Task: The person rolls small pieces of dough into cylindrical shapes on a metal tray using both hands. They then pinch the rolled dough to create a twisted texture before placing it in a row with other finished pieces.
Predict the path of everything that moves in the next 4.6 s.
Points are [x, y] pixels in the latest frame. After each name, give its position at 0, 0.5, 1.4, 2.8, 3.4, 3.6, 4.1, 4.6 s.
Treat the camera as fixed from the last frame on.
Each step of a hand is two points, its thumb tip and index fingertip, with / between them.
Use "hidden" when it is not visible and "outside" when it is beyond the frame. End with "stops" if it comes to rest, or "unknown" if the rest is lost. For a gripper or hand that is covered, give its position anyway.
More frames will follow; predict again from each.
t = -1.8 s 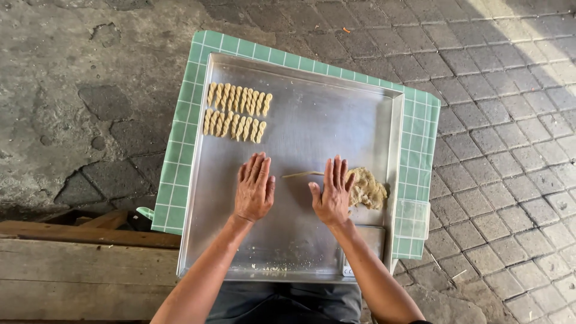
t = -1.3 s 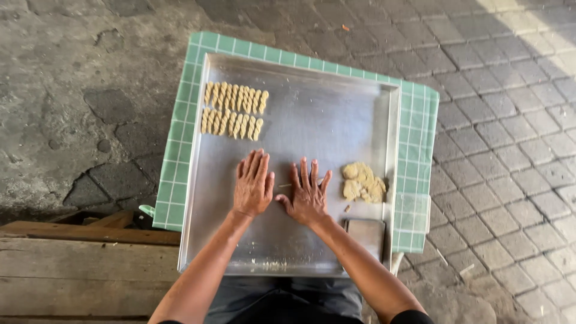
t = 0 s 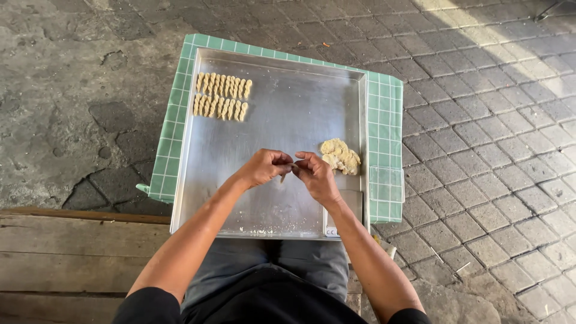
thin dough strand shaped into a twist: [287, 169] [287, 171] [290, 171] [285, 178] [282, 182] [281, 182] [284, 185] [283, 191]
left hand: [293, 171]/[294, 165] [293, 161]/[291, 156] [295, 162]/[293, 155] [285, 177]/[289, 169] [279, 185]/[287, 178] [278, 187]/[286, 178] [278, 187]/[287, 177] [284, 195]/[292, 184]
right hand: [292, 170]/[295, 155] [289, 172]/[292, 160] [278, 175]/[298, 160] [284, 183]/[288, 181] [281, 184]/[284, 184] [281, 187]/[283, 185] [286, 183]/[284, 183] [287, 182]/[286, 185]

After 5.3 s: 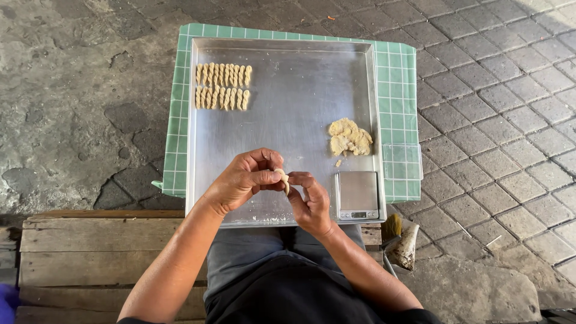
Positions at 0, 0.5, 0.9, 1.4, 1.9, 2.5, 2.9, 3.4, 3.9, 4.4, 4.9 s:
thin dough strand shaped into a twist: [283, 179] [280, 178] [281, 181] [280, 181] [278, 172] [276, 177] [274, 176] [273, 182] [270, 179] [265, 176] [266, 174]
left hand: [283, 176]/[282, 165] [278, 175]/[276, 165] [280, 178]/[278, 169] [278, 178]/[278, 168] [274, 167]/[272, 158] [274, 174]/[271, 160] [270, 174]/[266, 159] [270, 176]/[267, 165] [270, 178]/[258, 162] [264, 172]/[253, 165] [262, 170]/[250, 161]
right hand: [286, 188]/[289, 182] [288, 183]/[288, 176] [288, 185]/[287, 178] [286, 180]/[286, 181] [281, 181]/[284, 175] [273, 184]/[279, 176] [277, 178]/[277, 176] [276, 181]/[278, 177] [277, 180]/[278, 176] [264, 193]/[270, 178] [275, 182]/[274, 177]

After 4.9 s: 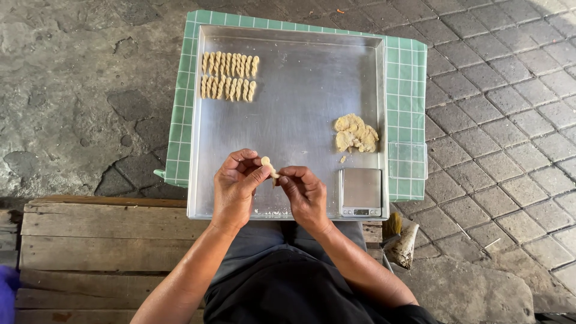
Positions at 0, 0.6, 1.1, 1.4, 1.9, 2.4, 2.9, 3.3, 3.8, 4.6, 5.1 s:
thin dough strand shaped into a twist: [271, 169] [271, 169] [273, 170] [273, 171] [271, 171] [269, 171] [268, 171] [271, 171] [273, 175] [274, 175] [258, 162]
left hand: [268, 165]/[255, 156] [268, 166]/[256, 158] [268, 169]/[255, 159] [268, 168]/[256, 159] [265, 168]/[252, 160] [263, 167]/[250, 162] [260, 169]/[251, 165] [262, 169]/[250, 164] [264, 172]/[251, 168] [268, 174]/[256, 158] [257, 167]/[253, 164]
right hand: [280, 178]/[279, 172] [272, 189]/[276, 173] [282, 174]/[283, 168] [284, 182]/[280, 179] [282, 179]/[277, 179] [280, 184]/[280, 182] [277, 185]/[278, 180] [289, 177]/[286, 171] [295, 174]/[286, 184] [270, 168]/[264, 162] [260, 154]/[260, 152]

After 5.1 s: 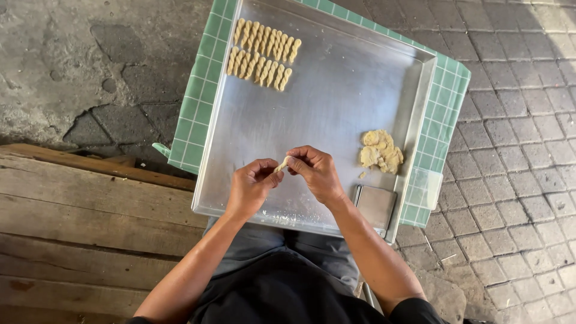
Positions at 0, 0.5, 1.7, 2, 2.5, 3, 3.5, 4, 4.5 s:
thin dough strand shaped into a twist: [282, 165] [266, 140] [231, 96] [229, 97] [228, 92] stops
left hand: [283, 173]/[277, 167] [264, 156]/[253, 145] [240, 121]/[236, 117] [244, 128]/[237, 122] [248, 118]/[233, 114] [241, 122]/[225, 112] [241, 124]/[225, 108] [247, 124]/[229, 112] [257, 162]/[251, 148]
right hand: [288, 158]/[287, 156] [277, 137]/[274, 129] [250, 97]/[248, 96] [242, 98]/[239, 92] [242, 85]/[234, 80] [240, 100]/[241, 96] [237, 95]/[241, 93] [238, 95]/[236, 89] [262, 152]/[257, 142]

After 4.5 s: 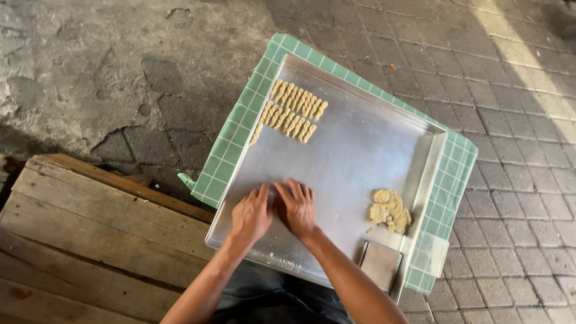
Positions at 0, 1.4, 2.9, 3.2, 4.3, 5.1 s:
small lump of dough: hidden hidden hidden hidden [379, 228] [381, 281]
left hand: [272, 204]/[267, 190] [307, 225]/[304, 213] [340, 239]/[345, 222] [363, 228]/[375, 219] [370, 224]/[368, 220] [325, 265]/[327, 250]
right hand: [278, 196]/[275, 186] [373, 214]/[379, 213] [373, 219]/[376, 216] [370, 220]/[374, 216] [376, 232]/[375, 229] [382, 285]/[379, 280]

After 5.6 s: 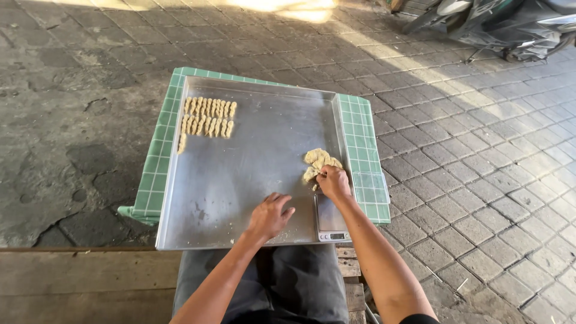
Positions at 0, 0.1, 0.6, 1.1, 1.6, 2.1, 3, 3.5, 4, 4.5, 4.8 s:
small lump of dough: [320, 174] [319, 175] [320, 170] [314, 225] [279, 226] [277, 221] stops
left hand: [292, 211]/[291, 199] [303, 200]/[302, 187] [317, 177]/[317, 177] [295, 225]/[292, 214] [281, 221]/[282, 216] [283, 221]/[281, 216] [283, 220]/[285, 227] [278, 221]/[282, 222] [278, 221]/[281, 221] [274, 218]/[279, 220] [279, 221]/[281, 225]
right hand: [319, 176]/[321, 174] [319, 176]/[322, 174] [319, 175]/[318, 173] [316, 230]/[313, 224] [284, 232]/[283, 225] [280, 222]/[279, 219] [286, 224]/[281, 222] [278, 224]/[278, 222] [278, 227]/[278, 220] [276, 220]/[277, 215] [276, 221]/[276, 220]

